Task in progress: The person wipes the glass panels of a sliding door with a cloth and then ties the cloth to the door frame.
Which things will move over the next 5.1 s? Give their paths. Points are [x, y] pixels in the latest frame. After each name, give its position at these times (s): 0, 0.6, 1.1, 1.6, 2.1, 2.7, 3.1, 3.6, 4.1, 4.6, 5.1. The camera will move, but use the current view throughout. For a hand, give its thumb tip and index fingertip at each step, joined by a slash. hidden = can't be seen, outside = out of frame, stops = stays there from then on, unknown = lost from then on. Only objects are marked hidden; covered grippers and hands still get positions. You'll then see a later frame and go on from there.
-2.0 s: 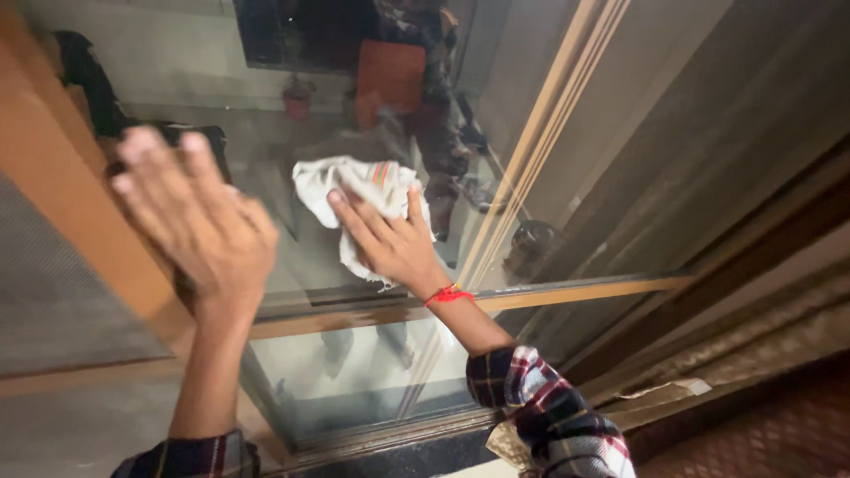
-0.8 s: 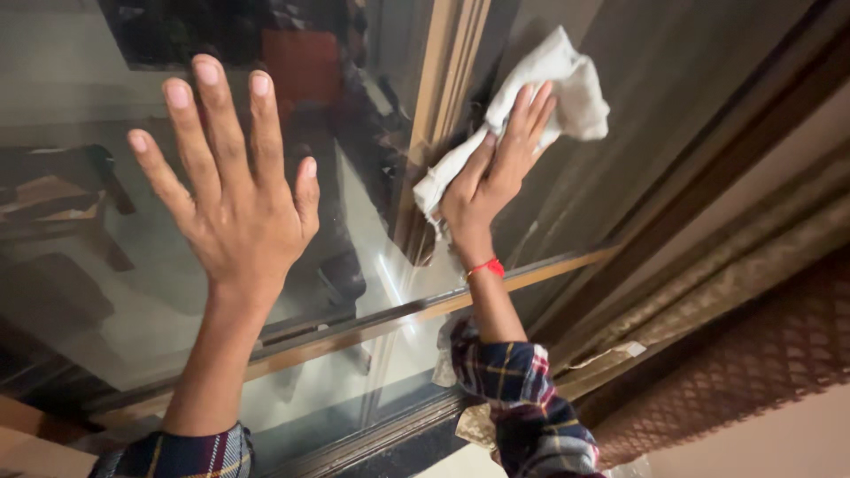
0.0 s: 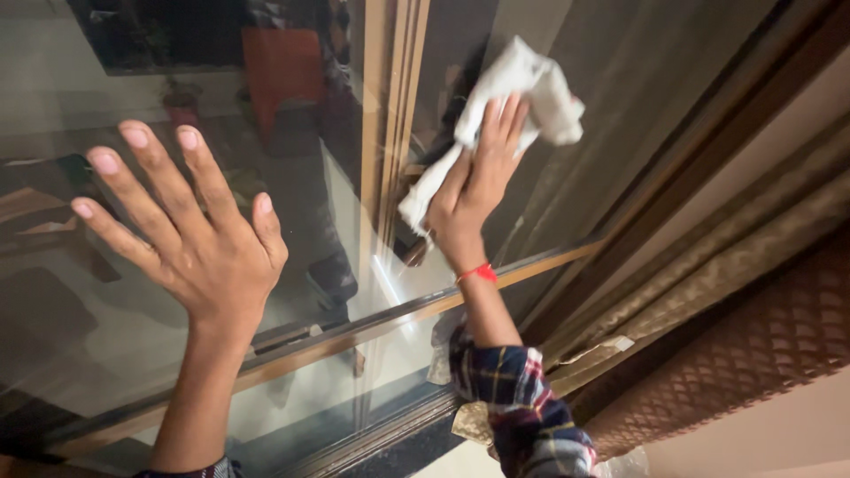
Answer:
white cloth with orange stripe: [502, 117] [469, 105] [402, 173] [478, 142] [442, 93] [398, 164] [520, 62] [447, 82] [466, 147] [582, 65] [449, 103]
left hand: [248, 195]/[183, 131] [227, 194]/[155, 135] [261, 180]/[156, 149] [323, 154]/[178, 124] [352, 161]/[280, 111] [311, 151]/[228, 111] [312, 155]/[231, 112] [317, 154]/[231, 114] [318, 155]/[234, 111] [323, 154]/[243, 114] [319, 154]/[242, 113]
right hand: [471, 152]/[492, 105] [447, 145]/[449, 94] [392, 201]/[376, 168] [446, 178]/[457, 135] [442, 126]/[429, 72] [391, 185]/[377, 152] [488, 105]/[516, 40] [438, 125]/[433, 71] [438, 176]/[460, 130] [540, 74]/[599, 26] [432, 144]/[428, 90]

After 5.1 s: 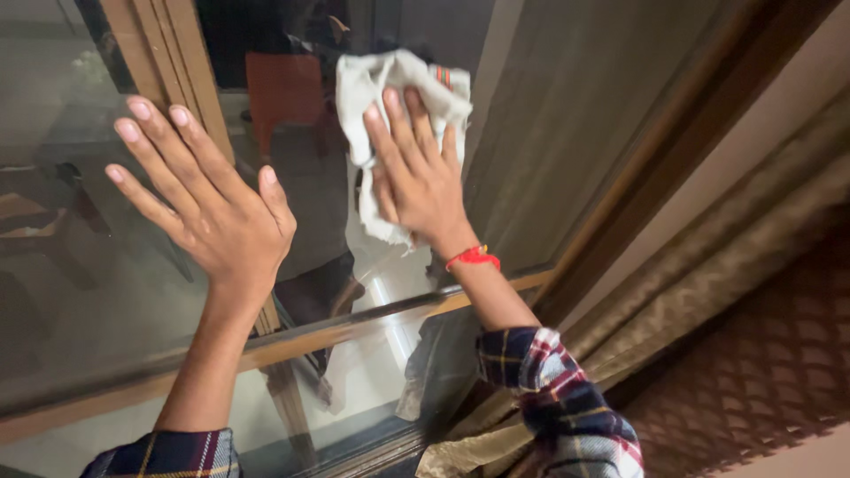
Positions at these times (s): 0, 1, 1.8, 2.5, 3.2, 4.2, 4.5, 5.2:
white cloth with orange stripe: [401, 122] [402, 118] [436, 157] [460, 169] [562, 26] [502, 82] [624, 27] [612, 27]
left hand: [258, 159]/[177, 112] [256, 175]/[172, 127] [238, 172]/[181, 113] [325, 113]/[314, 128] [330, 111]/[321, 133] [321, 116]/[312, 137] [325, 112]/[314, 134] [313, 113]/[303, 139]
right hand: [385, 161]/[377, 107] [401, 151]/[381, 114] [421, 190]/[412, 151] [441, 195]/[442, 154] [539, 24]/outside [491, 122]/[478, 72] [613, 22]/outside [633, 7]/outside

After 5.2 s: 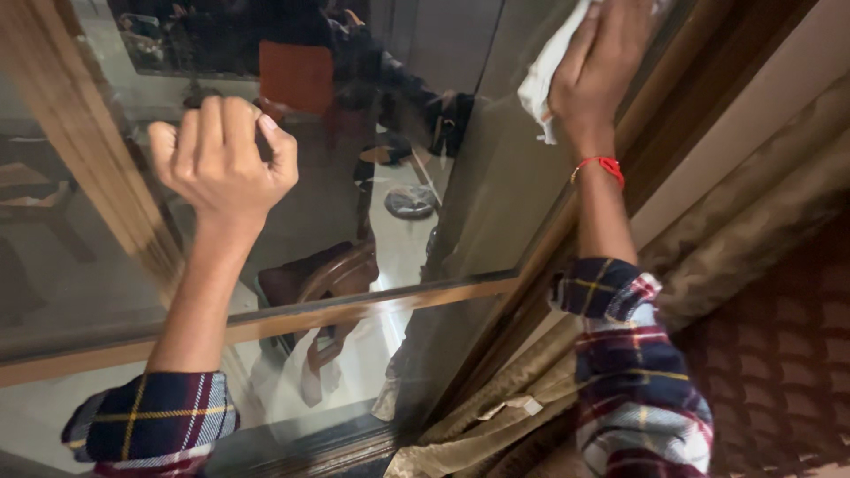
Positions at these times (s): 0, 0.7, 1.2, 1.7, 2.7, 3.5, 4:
white cloth with orange stripe: [574, 40] [585, 43] [574, 81] [569, 107] [442, 90] [433, 79] [433, 117]
right hand: [592, 20]/outside [607, 17]/outside [548, 106]/[561, 58] [538, 120]/[570, 81] [431, 127]/[417, 80] [421, 126]/[414, 68] [408, 150]/[420, 98]

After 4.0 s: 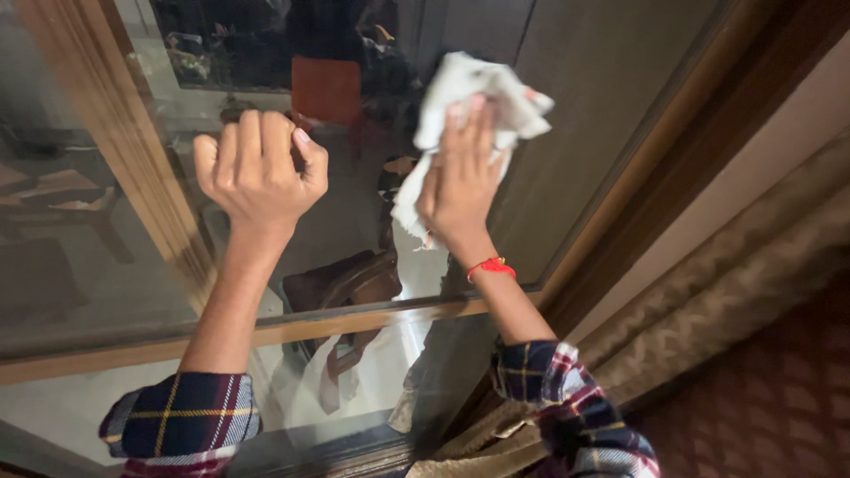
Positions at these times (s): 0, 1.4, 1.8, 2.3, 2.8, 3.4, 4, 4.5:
white cloth with orange stripe: [467, 122] [414, 149] [490, 80] [456, 86] [411, 141] [466, 173] [532, 142] [563, 93]
left hand: [287, 131]/[280, 149] [274, 127]/[270, 145] [285, 131]/[277, 152] [292, 134]/[281, 155] [294, 147]/[283, 168] stops
right hand: [441, 155]/[455, 104] [402, 175]/[391, 133] [458, 120]/[475, 59] [442, 132]/[435, 73] [408, 177]/[390, 131] [449, 195]/[450, 154] [503, 163]/[524, 121] [531, 120]/[551, 69]

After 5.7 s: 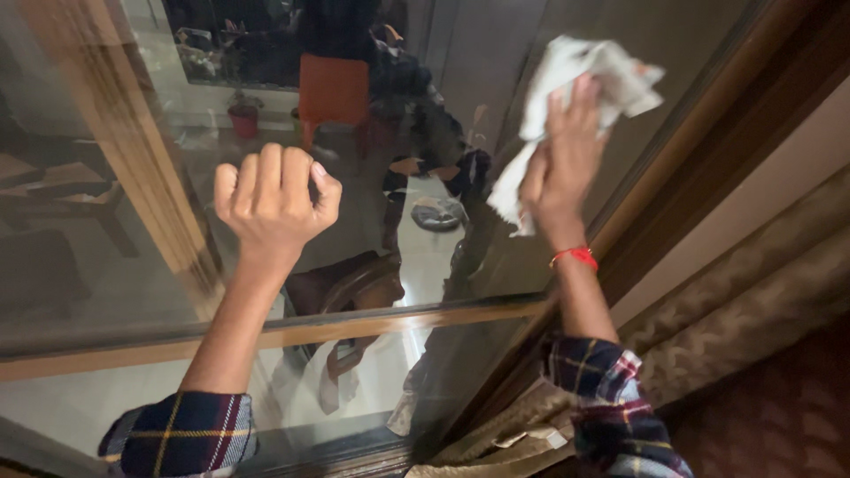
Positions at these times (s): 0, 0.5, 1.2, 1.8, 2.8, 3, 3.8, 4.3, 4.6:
white cloth with orange stripe: [578, 109] [523, 143] [554, 115] [553, 137] [584, 91] [618, 89] [610, 93] [635, 42] [650, 79]
left hand: [309, 157]/[296, 182] [308, 160]/[294, 183] [297, 162]/[289, 183] [295, 159]/[285, 181] [294, 159]/[286, 179] [293, 156]/[285, 178] [293, 152]/[281, 179] [286, 160]/[281, 183] [289, 163]/[285, 184]
right hand: [557, 140]/[557, 91] [504, 173]/[499, 133] [536, 141]/[539, 96] [529, 156]/[542, 112] [556, 117]/[565, 67] [581, 111]/[609, 62] [578, 110]/[614, 59] [616, 52]/outside [620, 88]/[660, 37]

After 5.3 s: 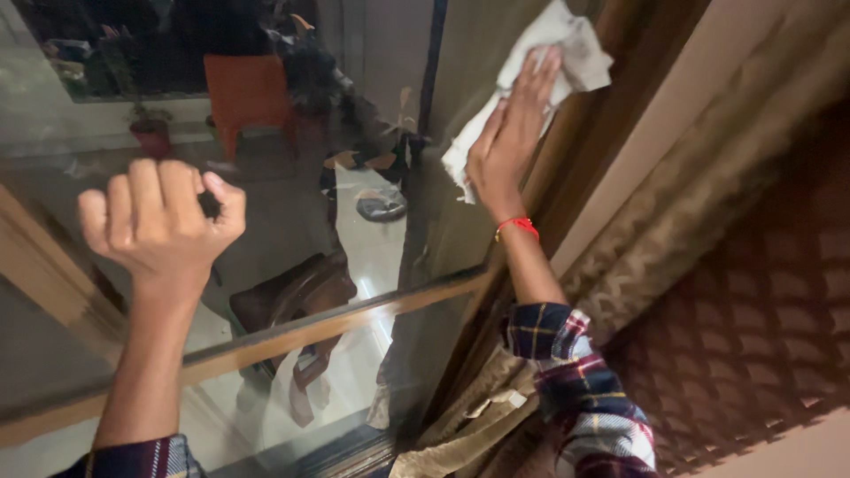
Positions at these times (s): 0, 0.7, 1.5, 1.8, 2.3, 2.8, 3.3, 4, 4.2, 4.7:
white cloth with orange stripe: [534, 82] [538, 58] [570, 58] [575, 90] [575, 84] [582, 78] [581, 103] [582, 86] [576, 103] [574, 79]
left hand: [190, 176]/[180, 199] [387, 124]/[378, 38] [390, 130]/[387, 46] [386, 130]/[386, 46] [392, 136]/[397, 52] [394, 136]/[400, 52] [386, 131]/[382, 56] stops
right hand: [509, 100]/[535, 52] [520, 86]/[530, 27] [575, 54]/outside [556, 105]/[575, 54] [574, 86]/[593, 41] [570, 102]/[590, 47] [558, 126]/[579, 73] [565, 101]/[588, 47] [555, 127]/[572, 73] [573, 87]/[592, 35]

